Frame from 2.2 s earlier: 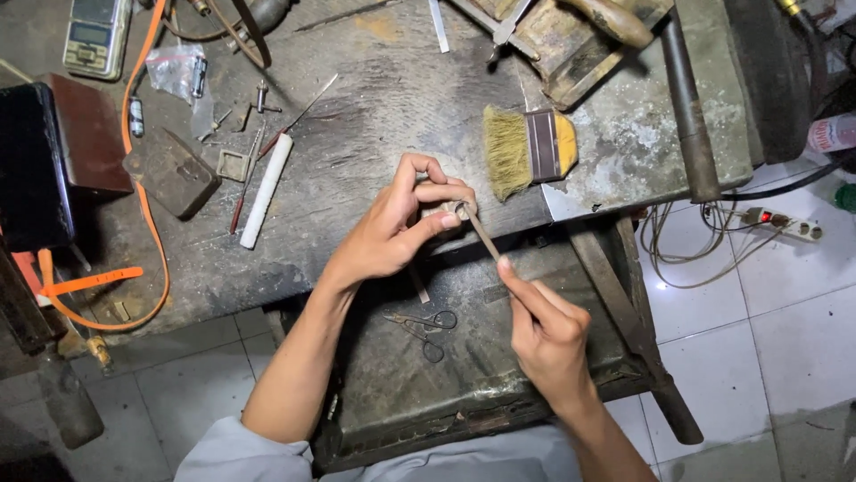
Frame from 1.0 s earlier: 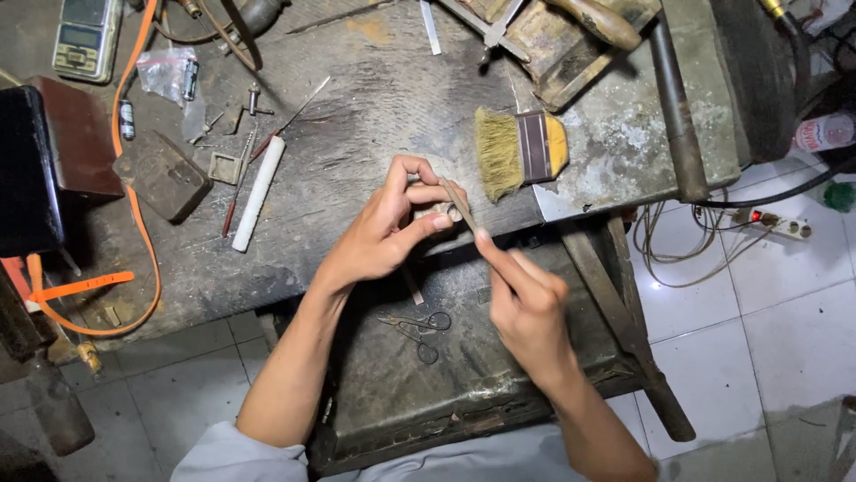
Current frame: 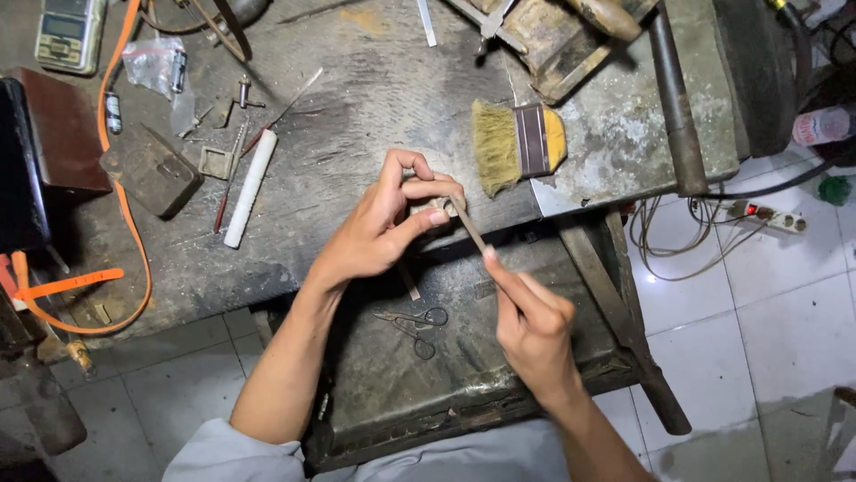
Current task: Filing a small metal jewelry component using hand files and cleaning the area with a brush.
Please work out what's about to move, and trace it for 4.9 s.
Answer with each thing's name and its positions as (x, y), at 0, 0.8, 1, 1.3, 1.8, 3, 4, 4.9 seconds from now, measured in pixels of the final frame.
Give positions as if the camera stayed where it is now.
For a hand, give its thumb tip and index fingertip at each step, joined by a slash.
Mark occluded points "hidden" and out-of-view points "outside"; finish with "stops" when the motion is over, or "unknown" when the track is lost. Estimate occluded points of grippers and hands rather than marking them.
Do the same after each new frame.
metal hand file: (473, 232) (442, 179) (474, 236) (440, 177) (444, 183) (444, 187) (439, 180) (455, 196)
right hand: (497, 282)/(490, 254) (481, 235)/(459, 214) (505, 290)/(485, 265) (480, 229)/(455, 212) (483, 234)/(460, 216) (482, 242)/(466, 215) (482, 233)/(457, 211) (495, 247)/(470, 227)

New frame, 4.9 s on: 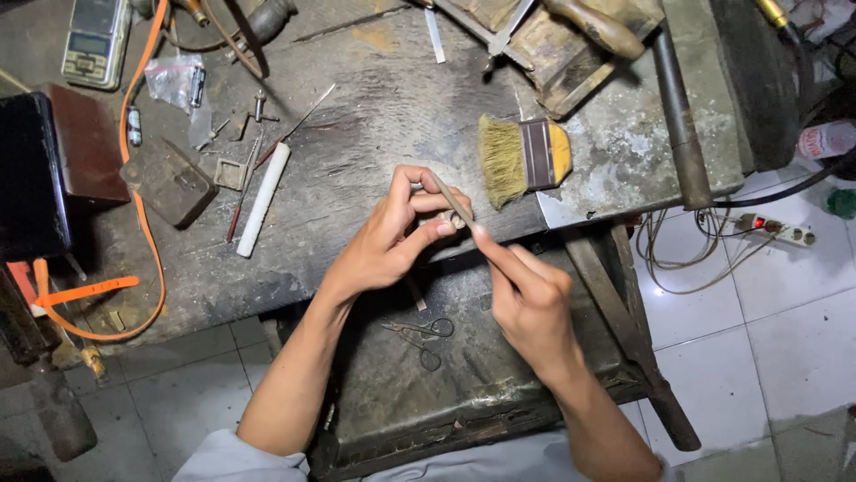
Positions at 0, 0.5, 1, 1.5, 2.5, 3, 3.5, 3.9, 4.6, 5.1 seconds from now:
metal hand file: (457, 206) (472, 224) (473, 228) (473, 234) (480, 239) (482, 244) (499, 219) (481, 250) (466, 238) (455, 227)
left hand: (452, 228)/(439, 200) (452, 227)/(440, 201) (451, 227)/(439, 199) (447, 226)/(434, 198) (449, 226)/(435, 199) (450, 222)/(434, 201) (455, 230)/(426, 202) (461, 235)/(407, 215) (464, 233)/(446, 219) (462, 233)/(448, 235)
right hand: (497, 257)/(473, 237) (505, 271)/(482, 253) (509, 277)/(486, 254) (507, 282)/(483, 259) (512, 289)/(492, 267) (512, 293)/(500, 266) (517, 261)/(511, 228) (500, 295)/(494, 262) (496, 287)/(480, 262) (492, 277)/(469, 251)

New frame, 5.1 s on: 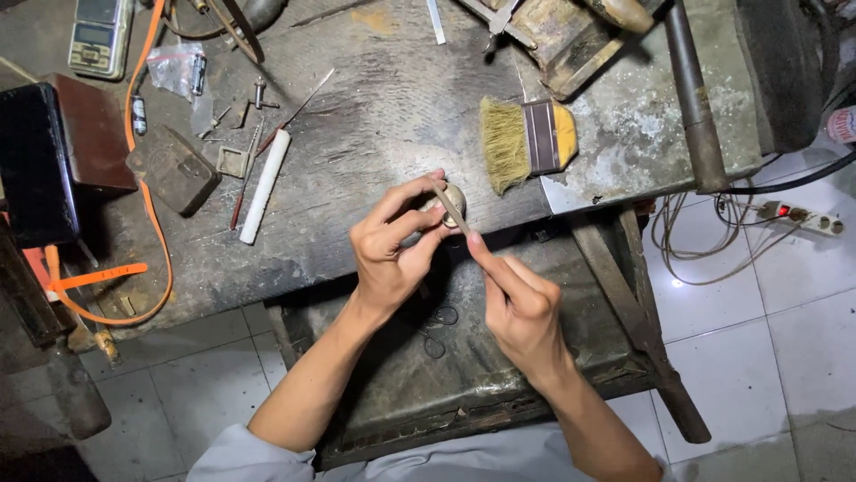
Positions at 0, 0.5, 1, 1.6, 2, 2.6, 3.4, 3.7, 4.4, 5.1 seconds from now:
metal hand file: (455, 213) (448, 205) (445, 199) (457, 220) (442, 189) (470, 219) (493, 237) (494, 238) (474, 231) (500, 236)
left hand: (460, 219)/(446, 221) (457, 217)/(445, 223) (457, 216)/(445, 221) (455, 216)/(446, 219) (453, 216)/(446, 218) (462, 215)/(449, 216) (462, 221)/(456, 199) (453, 220)/(452, 200) (446, 214)/(444, 190) (463, 216)/(457, 194)
right hand: (492, 264)/(468, 238) (489, 256)/(461, 228) (486, 253)/(460, 224) (495, 273)/(471, 247) (482, 242)/(457, 218) (497, 249)/(481, 223) (515, 276)/(519, 242) (518, 279)/(522, 244) (506, 277)/(492, 252) (523, 279)/(520, 255)

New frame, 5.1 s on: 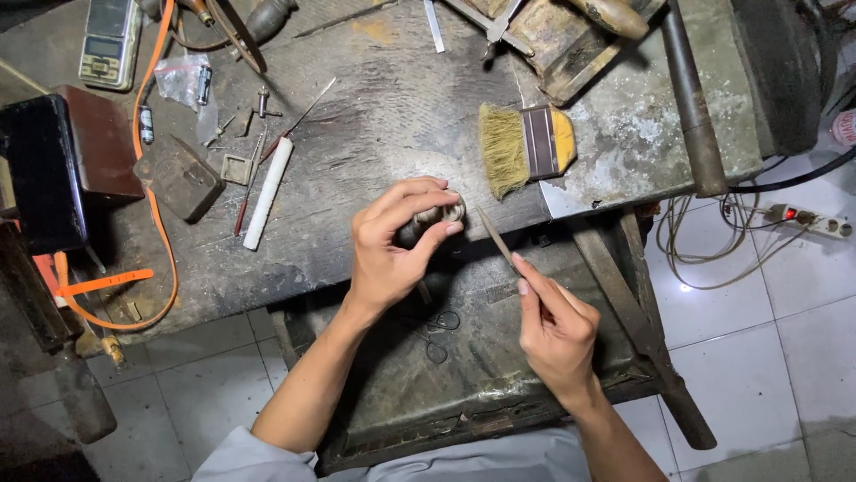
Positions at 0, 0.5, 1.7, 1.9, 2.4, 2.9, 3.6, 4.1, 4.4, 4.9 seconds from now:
metal hand file: (499, 241) (481, 236) (453, 193) (475, 231) (474, 235) (478, 233) (445, 181) (480, 232) stops
left hand: (460, 221)/(454, 200) (460, 223)/(464, 200) (454, 218)/(466, 207) stops
right hand: (522, 283)/(518, 259) (512, 277)/(494, 254) (492, 248)/(467, 224) (508, 285)/(486, 263) (507, 287)/(485, 262) (507, 281)/(492, 254) (485, 233)/(460, 217) (508, 280)/(496, 255) (510, 277)/(490, 249) (504, 280)/(489, 253)

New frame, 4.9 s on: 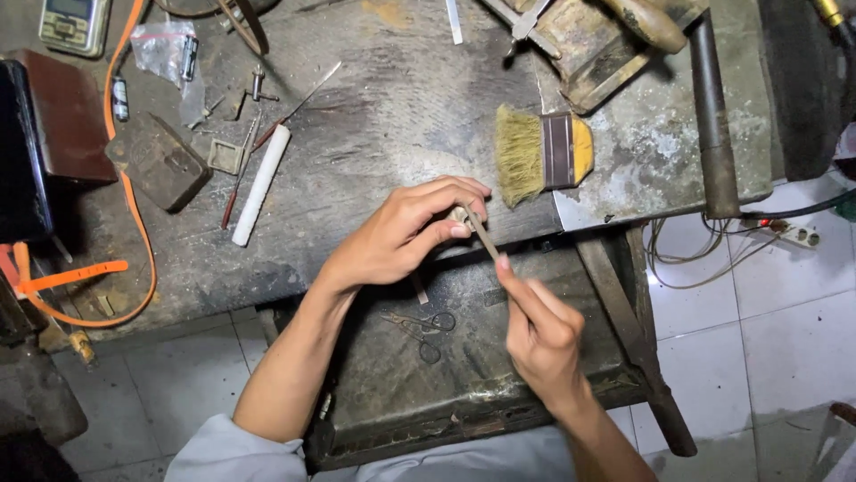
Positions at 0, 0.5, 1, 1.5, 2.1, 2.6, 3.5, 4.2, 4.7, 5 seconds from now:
metal hand file: (484, 236) (483, 227) (480, 220) (483, 221) (459, 182) (461, 184) (482, 220) (465, 190) (467, 194) (474, 206)
right hand: (510, 290)/(499, 265) (516, 287)/(494, 259) (513, 278)/(492, 253) (515, 276)/(491, 253) (501, 240)/(476, 216) (499, 244)/(475, 217) (513, 279)/(492, 252) (504, 256)/(481, 227) (503, 257)/(483, 229) (508, 266)/(488, 238)

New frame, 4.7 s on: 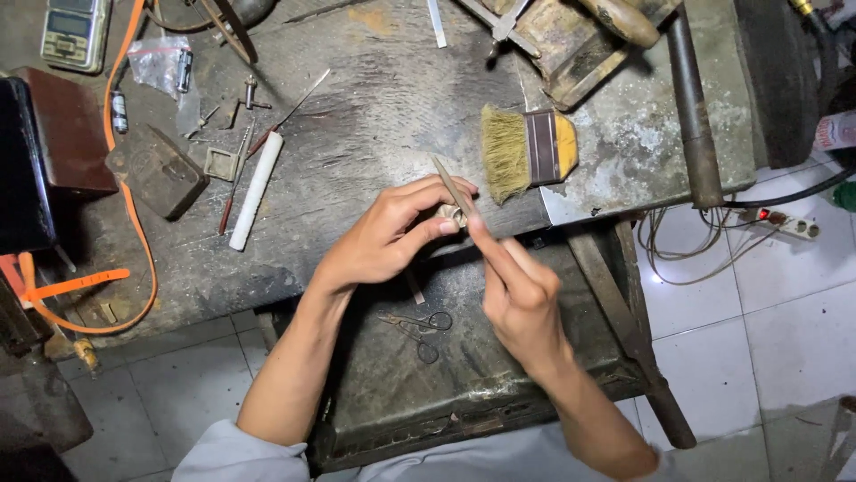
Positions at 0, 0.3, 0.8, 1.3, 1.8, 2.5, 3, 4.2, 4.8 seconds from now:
metal hand file: (455, 191) (462, 203) (466, 210) (468, 218) (472, 222) (455, 196) (461, 198) (468, 210) (453, 179)
right hand: (492, 253)/(472, 225) (497, 261)/(476, 234) (497, 267)/(478, 242) (503, 271)/(479, 247) (504, 278)/(481, 251) (490, 257)/(468, 232) (496, 258)/(475, 231) (499, 272)/(479, 246) (489, 242)/(466, 219)

